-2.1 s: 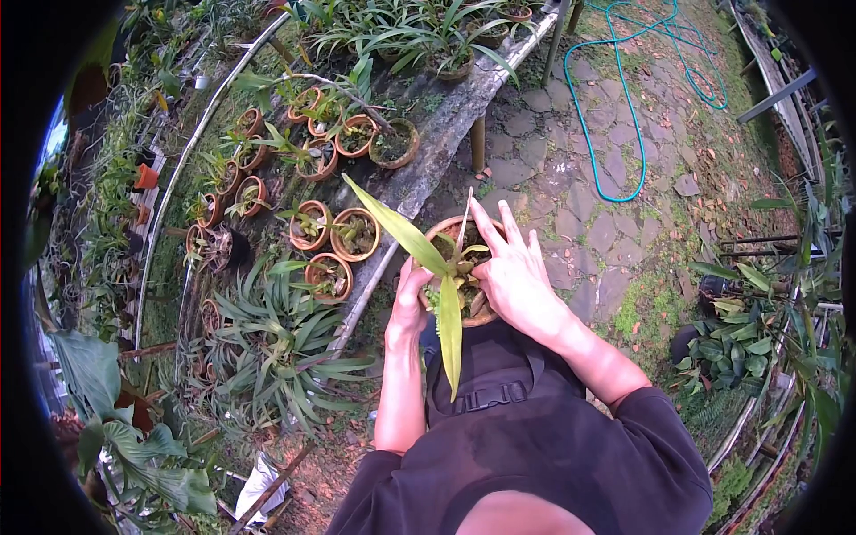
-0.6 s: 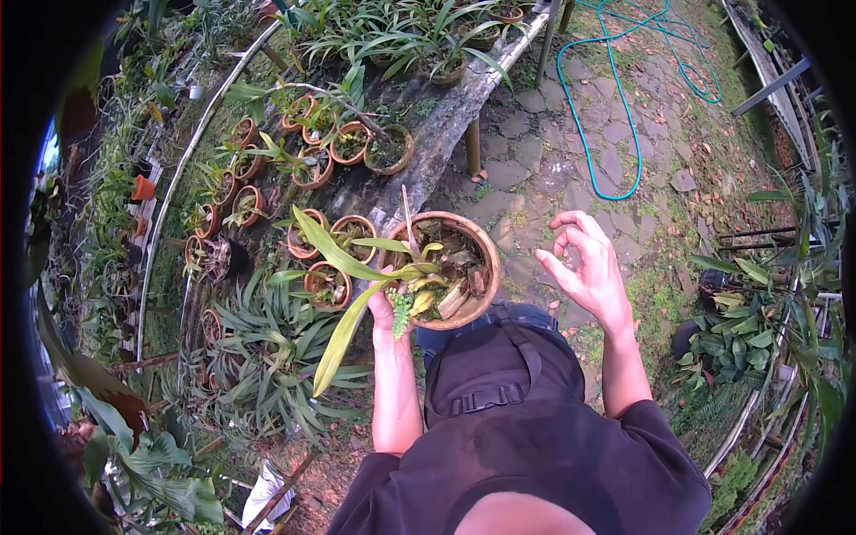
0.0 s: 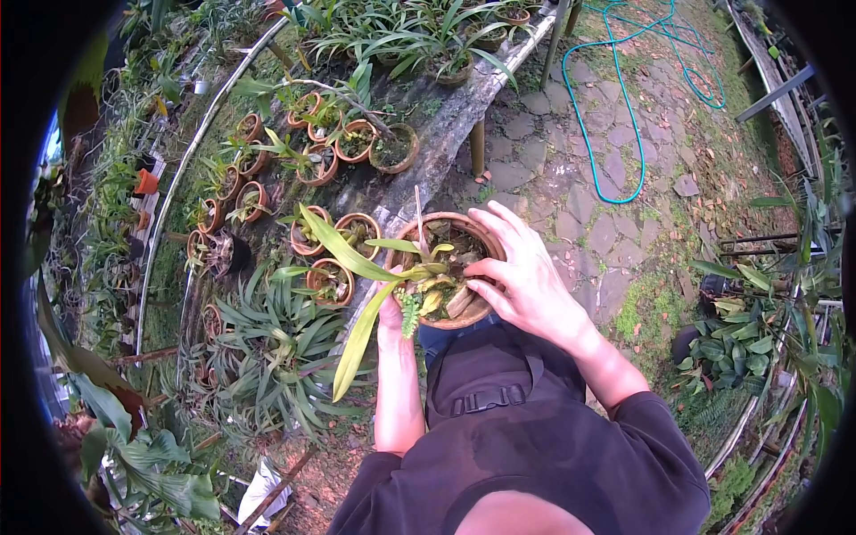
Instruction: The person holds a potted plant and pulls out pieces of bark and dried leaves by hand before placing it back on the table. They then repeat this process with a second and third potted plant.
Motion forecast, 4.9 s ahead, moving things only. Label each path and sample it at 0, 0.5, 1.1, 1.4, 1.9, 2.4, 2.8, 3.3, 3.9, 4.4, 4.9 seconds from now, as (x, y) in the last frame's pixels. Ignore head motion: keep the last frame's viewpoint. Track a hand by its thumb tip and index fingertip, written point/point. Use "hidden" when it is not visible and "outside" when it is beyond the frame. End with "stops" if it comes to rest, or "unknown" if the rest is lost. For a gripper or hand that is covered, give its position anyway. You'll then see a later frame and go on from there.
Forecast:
terracotta pot with long-leaved orchid: (447, 270) (445, 269) (449, 271) (452, 269) (457, 272) (459, 276) (454, 274) (468, 270) (464, 268) (461, 267) (474, 267)
dried stem with small leaf: (420, 222) (432, 223) (421, 223) (431, 220) (450, 223) (444, 226) (429, 222) (464, 218) (457, 219) (439, 215) (466, 210)
left hand: (391, 268)/(403, 240) (407, 268)/(415, 239) (388, 269)/(406, 257) (389, 268)/(409, 255) (419, 269)/(424, 238) (394, 274)/(417, 260) (394, 265)/(405, 246) (430, 262)/(440, 236) (425, 262)/(438, 239) (398, 262)/(418, 246) (421, 253)/(435, 242)
right hand: (480, 286)/(480, 272) (471, 279)/(466, 267) (528, 264)/(531, 253) (519, 283)/(519, 260) (482, 283)/(479, 274) (504, 283)/(504, 275) (570, 269)/(572, 255) (494, 284)/(489, 270) (493, 271)/(489, 261) (561, 264)/(573, 255) (500, 252)/(497, 239)

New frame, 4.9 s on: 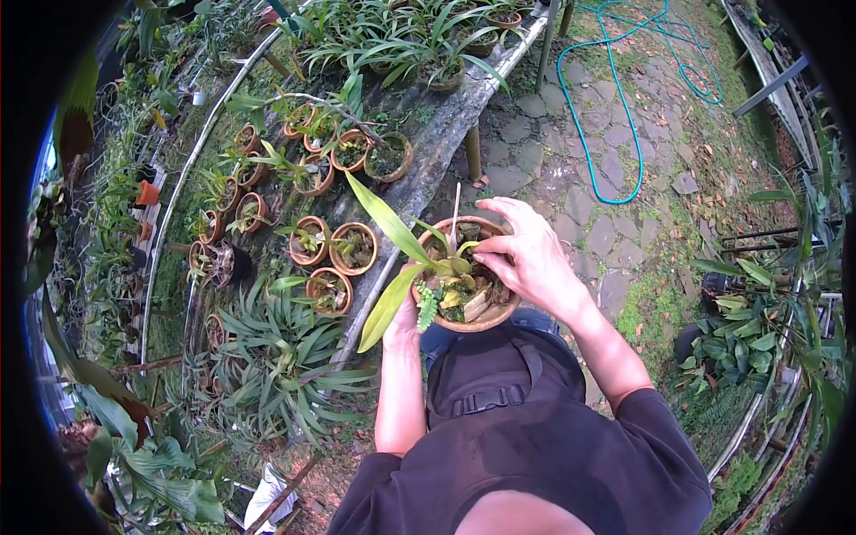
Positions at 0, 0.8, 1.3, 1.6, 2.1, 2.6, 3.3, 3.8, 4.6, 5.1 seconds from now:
terracotta pot with long-leaved orchid: (464, 274) (469, 293) (465, 289) (477, 296) (478, 298) (470, 294) (466, 269) (460, 257) (454, 246) (452, 243)
dried stem with small leaf: (455, 218) (465, 236) (466, 233) (465, 238) (479, 244) (467, 237) (446, 220) (444, 213) (441, 207) (425, 210)
left hand: (411, 262)/(426, 251) (430, 269)/(444, 248) (407, 273)/(414, 267) (438, 270)/(457, 245) (440, 275)/(460, 257) (400, 279)/(408, 271) (418, 271)/(429, 257) (435, 268)/(427, 240) (437, 264)/(406, 239) (418, 265)/(402, 235)
right hand: (486, 260)/(482, 247) (485, 268)/(475, 264) (518, 274)/(522, 260) (493, 282)/(492, 271) (491, 281)/(487, 269) (528, 265)/(532, 261) (518, 286)/(524, 272) (477, 303)/(474, 287) (471, 278)/(478, 272) (521, 260)/(523, 263)

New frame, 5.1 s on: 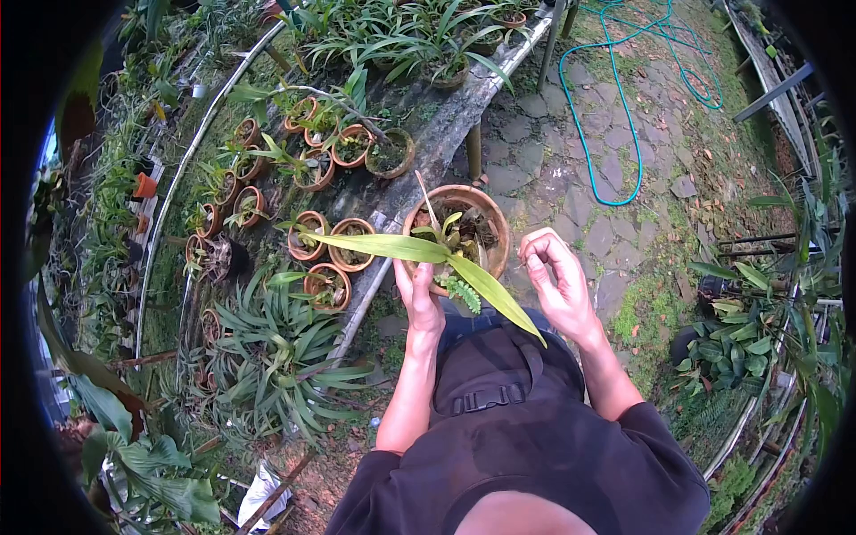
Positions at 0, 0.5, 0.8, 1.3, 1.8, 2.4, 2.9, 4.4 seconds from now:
terracotta pot with long-leaved orchid: (456, 241) (456, 242) (454, 243) (458, 257) (430, 265) (349, 318) (287, 342) (292, 246)
dried stem with small leaf: (429, 206) (419, 203) (414, 205) (425, 213) (396, 226) (337, 291) (281, 325) (233, 201)
left hand: (423, 262)/(406, 232) (407, 260)/(417, 237) (409, 265)/(410, 235) (407, 267)/(427, 245) (380, 287)/(399, 261) (336, 339)/(332, 315) (286, 364)/(268, 340) (268, 281)/(268, 271)
right hand: (527, 258)/(529, 261) (561, 256)/(560, 266) (549, 269)/(553, 253) (506, 277)/(512, 265) (482, 278)/(487, 265) (365, 292)/(361, 281) (295, 312)/(286, 299) (225, 176)/(233, 180)

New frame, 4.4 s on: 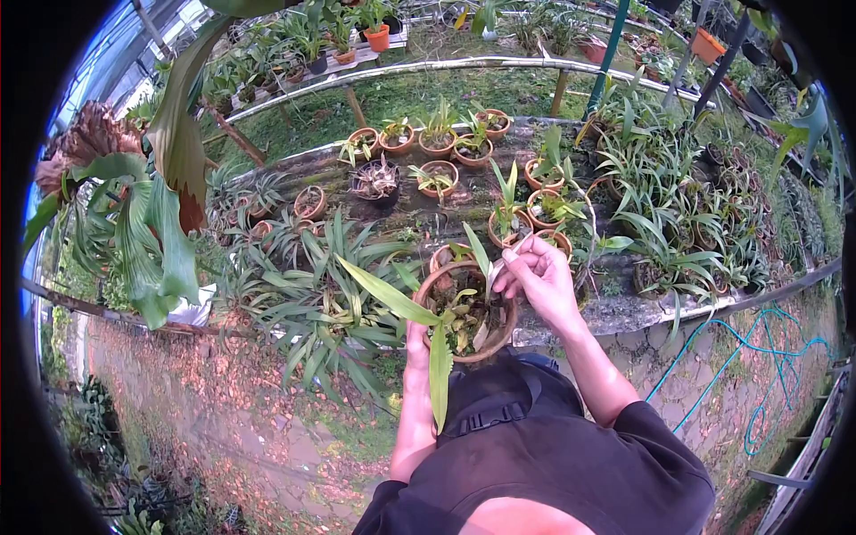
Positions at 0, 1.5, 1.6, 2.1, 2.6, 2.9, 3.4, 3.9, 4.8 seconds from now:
terracotta pot with long-leaved orchid: (464, 312) (520, 283) (520, 283) (508, 279) (500, 276) (500, 270) (469, 271) (464, 275) (400, 221)
dried stem with small leaf: (491, 276) (638, 294) (639, 299) (604, 298) hidden hidden hidden hidden hidden
left hand: (423, 314)/(424, 294) (474, 278)/(489, 278) (473, 277)/(486, 274) (462, 260)/(479, 259) (462, 258)/(477, 265) (467, 270)/(484, 238) (435, 260)/(449, 263) (429, 259)/(448, 266) (383, 227)/(378, 222)
right hand: (509, 252)/(507, 259) (648, 276)/(643, 281) (648, 284)/(644, 288) (624, 282)/(618, 284) (595, 347)/(609, 335) (539, 286)/(547, 261) (504, 278)/(507, 258) (496, 276)/(496, 262) (526, 304)/(525, 302)

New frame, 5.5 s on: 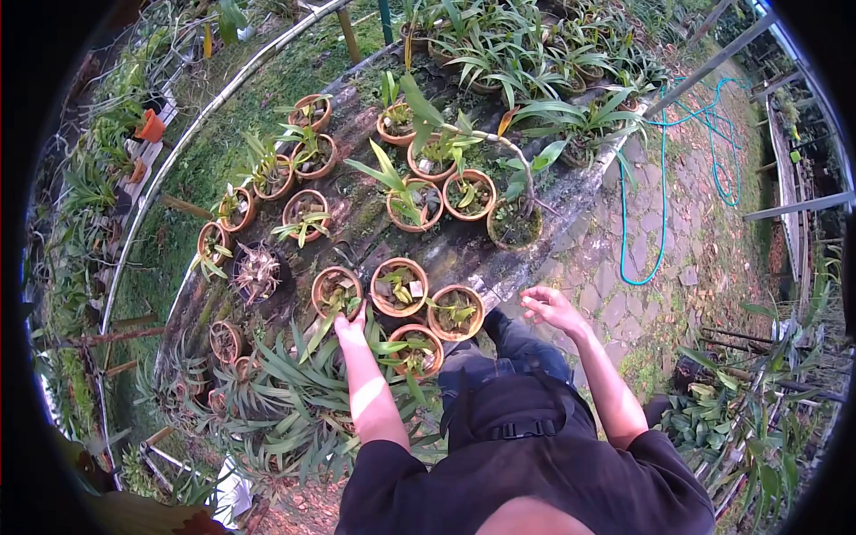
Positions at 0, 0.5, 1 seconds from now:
left hand: (335, 308)/(338, 297) (328, 310)/(336, 305) (356, 299)/(360, 306)
right hand: (525, 299)/(521, 296) (510, 301)/(508, 299) (434, 234)/(444, 235)

